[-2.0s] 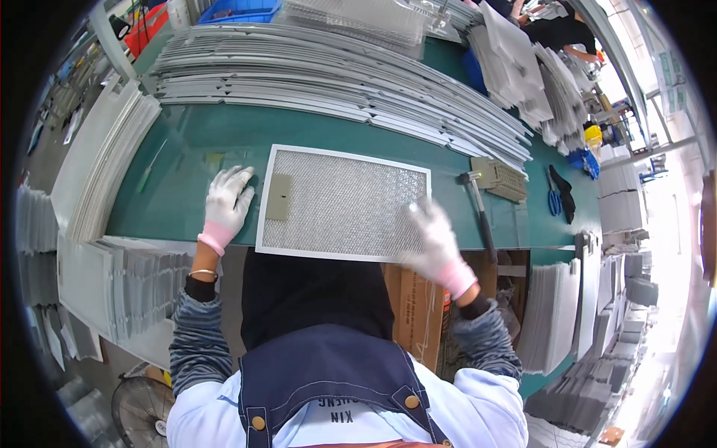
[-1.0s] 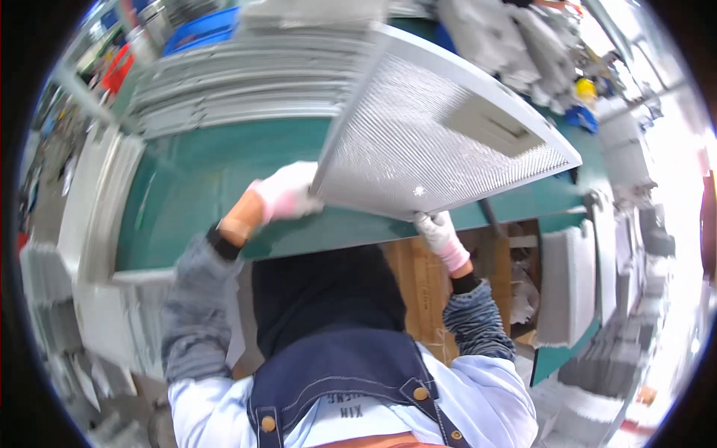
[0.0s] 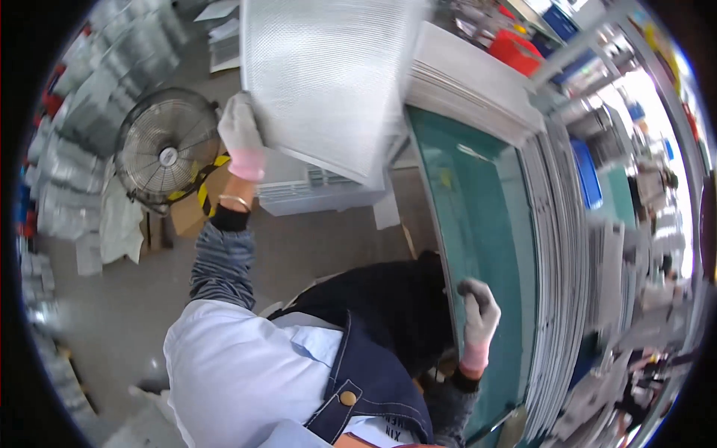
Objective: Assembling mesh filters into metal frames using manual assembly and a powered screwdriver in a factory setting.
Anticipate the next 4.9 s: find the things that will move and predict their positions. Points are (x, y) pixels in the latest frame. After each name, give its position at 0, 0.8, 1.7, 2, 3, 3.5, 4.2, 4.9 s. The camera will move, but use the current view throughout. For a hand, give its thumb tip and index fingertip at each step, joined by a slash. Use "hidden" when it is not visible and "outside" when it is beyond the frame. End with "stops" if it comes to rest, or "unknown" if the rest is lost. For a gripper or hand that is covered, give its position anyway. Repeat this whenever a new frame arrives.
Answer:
framed metal mesh filter: (327, 78) (344, 74) stops
notched metal mesh sheet: (470, 69) (470, 69) (470, 69) (472, 65) outside (477, 301) (473, 322) (454, 290)
corrugated notched mesh sheet: (602, 263) (602, 263) (602, 263) (607, 292) outside (480, 351) (455, 318) (442, 270)
left hand: (243, 105)/(253, 99) (254, 91)/(255, 79) (506, 107)/(524, 89) (529, 93)/(527, 76) (479, 52)/outside (535, 248)/(530, 254) (533, 263)/(537, 270) (522, 235)/(526, 244)
right hand: (469, 296)/(466, 285) (523, 331)/(524, 328) (615, 300)/(619, 297) (629, 319)/(635, 308) outside (531, 382)/(537, 376) (496, 347)/(498, 339) outside

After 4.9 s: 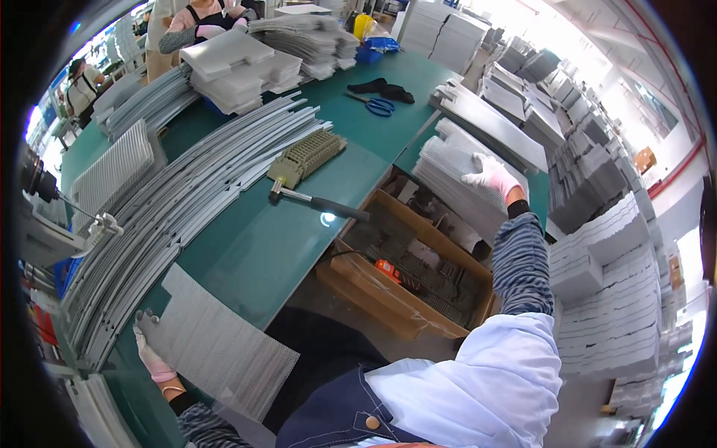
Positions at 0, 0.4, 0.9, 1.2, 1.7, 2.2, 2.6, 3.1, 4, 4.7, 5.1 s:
notched metal mesh sheet: (476, 170) (476, 170) (459, 174) (478, 184) (351, 138) (211, 345) (201, 352) (197, 374) (246, 375) (249, 379) (245, 384)
olive plastic latch plate: hidden hidden hidden hidden hidden hidden hidden hidden hidden (261, 174) (196, 269)
left hand: (138, 327)/(141, 311) (138, 324)/(144, 309) (138, 324)/(144, 310) (140, 316)/(145, 301) (131, 314)/(145, 297) (130, 324)/(145, 300) (135, 332)/(134, 313) (117, 358)/(118, 336) (210, 344)/(207, 342) (220, 337)/(213, 334) (221, 343)/(211, 309)
right hand: (466, 180)/(477, 154) (441, 151)/(442, 125) (454, 180)/(458, 129) (487, 198)/(491, 180) (480, 136)/(472, 116) (239, 296)/(233, 289) (231, 304)/(224, 286) (276, 356)/(261, 343) (247, 210)/(250, 205) (261, 181)/(254, 175) (206, 275)/(196, 271)

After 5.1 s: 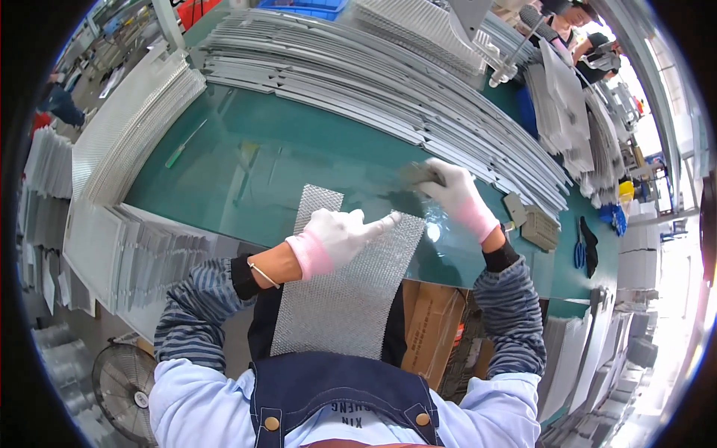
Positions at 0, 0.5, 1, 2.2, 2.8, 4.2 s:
olive plastic latch plate: (421, 175) (373, 178) (367, 198) (370, 196) (365, 208) (369, 222)
left hand: (359, 235)/(397, 214) (364, 232)/(389, 210) (337, 193)/(346, 175) (338, 198)/(342, 192) (352, 198)/(356, 189) (303, 199)/(312, 200)
right hand: (422, 190)/(419, 175) (381, 185)/(377, 171) (377, 201)/(371, 188) (382, 203)/(373, 188) (364, 235)/(362, 223) (445, 158)/(446, 159)

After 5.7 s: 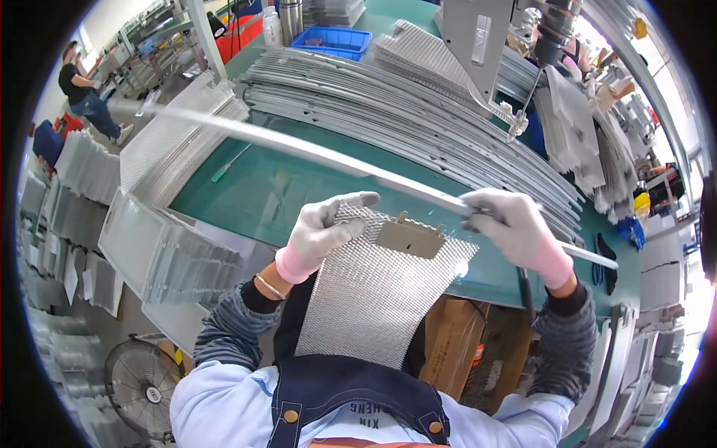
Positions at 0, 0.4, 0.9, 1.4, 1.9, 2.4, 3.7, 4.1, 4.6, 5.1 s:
notched metal mesh sheet: (375, 291) (355, 298) (348, 299) (352, 302) (352, 317) (369, 311) (370, 283) (356, 266) (297, 125) (335, 178)
olive plastic latch plate: (410, 239) (402, 237) (397, 247) (376, 256) (390, 269) (436, 246) (394, 207) (367, 192) (205, 72) (257, 113)
aluminium frame strip: (375, 174) (321, 188) (327, 205) (336, 222) (347, 229) (402, 201) (402, 191) (368, 175) (191, 63) (244, 104)
left hand: (357, 226)/(370, 207) (350, 226)/(364, 209) (340, 231)/(355, 209) (309, 229)/(326, 209) (327, 230)/(343, 206) (359, 217)/(353, 180) (330, 236)/(335, 244) (300, 290)/(301, 286) (293, 231)/(304, 224) (321, 256)/(334, 238)
right hand: (477, 218)/(464, 203) (414, 222)/(400, 212) (437, 238)/(422, 224) (461, 267)/(442, 244) (451, 297)/(442, 237) (433, 235)/(426, 210) (417, 291)/(414, 282) (386, 330)/(382, 325) (432, 185)/(431, 159) (439, 199)/(437, 174)

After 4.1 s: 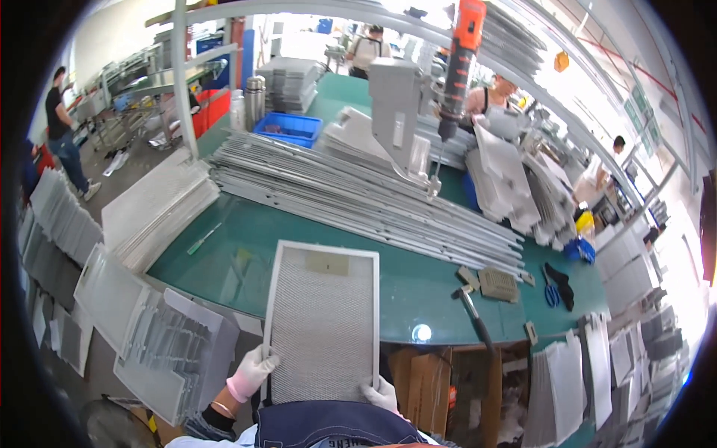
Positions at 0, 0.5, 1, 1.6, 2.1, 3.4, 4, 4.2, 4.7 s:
notched metal mesh sheet: (325, 327) (275, 208) (303, 251) (308, 279) (317, 288) (365, 385) (342, 378) (343, 377) (328, 382)
olive plastic latch plate: (328, 263) (202, 156) (240, 196) (242, 230) (248, 232) (439, 390) (417, 377) (415, 377) (413, 347)
aluminium frame strip: (328, 249) (191, 144) (230, 187) (233, 223) (240, 221) (449, 394) (427, 381) (424, 383) (391, 394)
left hand: (278, 349)/(278, 347) (272, 295)/(281, 289) (296, 316)/(306, 301) (303, 338)/(313, 323) (307, 355)/(309, 337) (343, 353)/(336, 343) (296, 352)/(291, 346) (300, 354)/(295, 350) (296, 341)/(296, 321)
right hand: (360, 380)/(356, 377) (379, 247)/(377, 229) (387, 258)/(383, 240) (395, 293)/(381, 261) (404, 316)/(396, 283) (389, 358)/(393, 353) (348, 349)/(353, 344) (352, 352)/(357, 346) (308, 357)/(306, 344)

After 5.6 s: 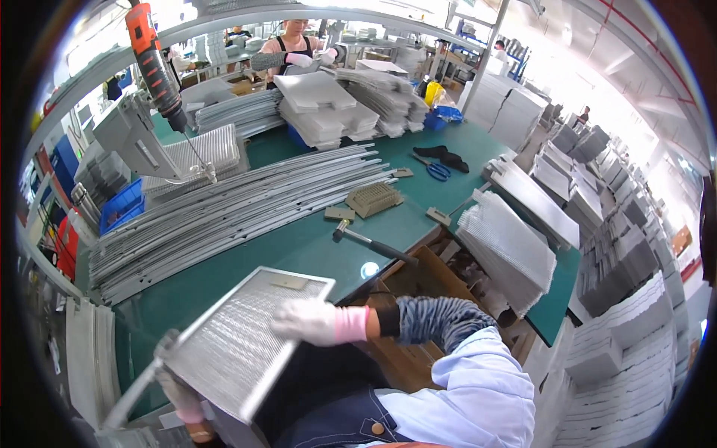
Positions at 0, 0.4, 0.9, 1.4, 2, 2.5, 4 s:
notched metal mesh sheet: (241, 339) (227, 294) (252, 351) (255, 366) (261, 359) (262, 374) (162, 286)
olive plastic latch plate: (287, 282) (259, 346) hidden hidden hidden hidden (126, 285)
aluminium frame strip: (296, 274) (285, 253) (310, 350) (249, 287) (256, 280) (257, 297) (149, 271)
left hand: (165, 359)/(167, 338) (164, 300)/(158, 287) (169, 339)/(134, 302) (231, 318)/(236, 297) (244, 310)/(245, 301) (252, 310)/(238, 282) (241, 275)/(222, 257)
right hand: (295, 335)/(279, 328) (275, 299)/(269, 294) (234, 291)/(238, 293) (248, 305)/(243, 288) (277, 300)/(271, 266) (277, 275)/(272, 276) (317, 238)/(317, 227)

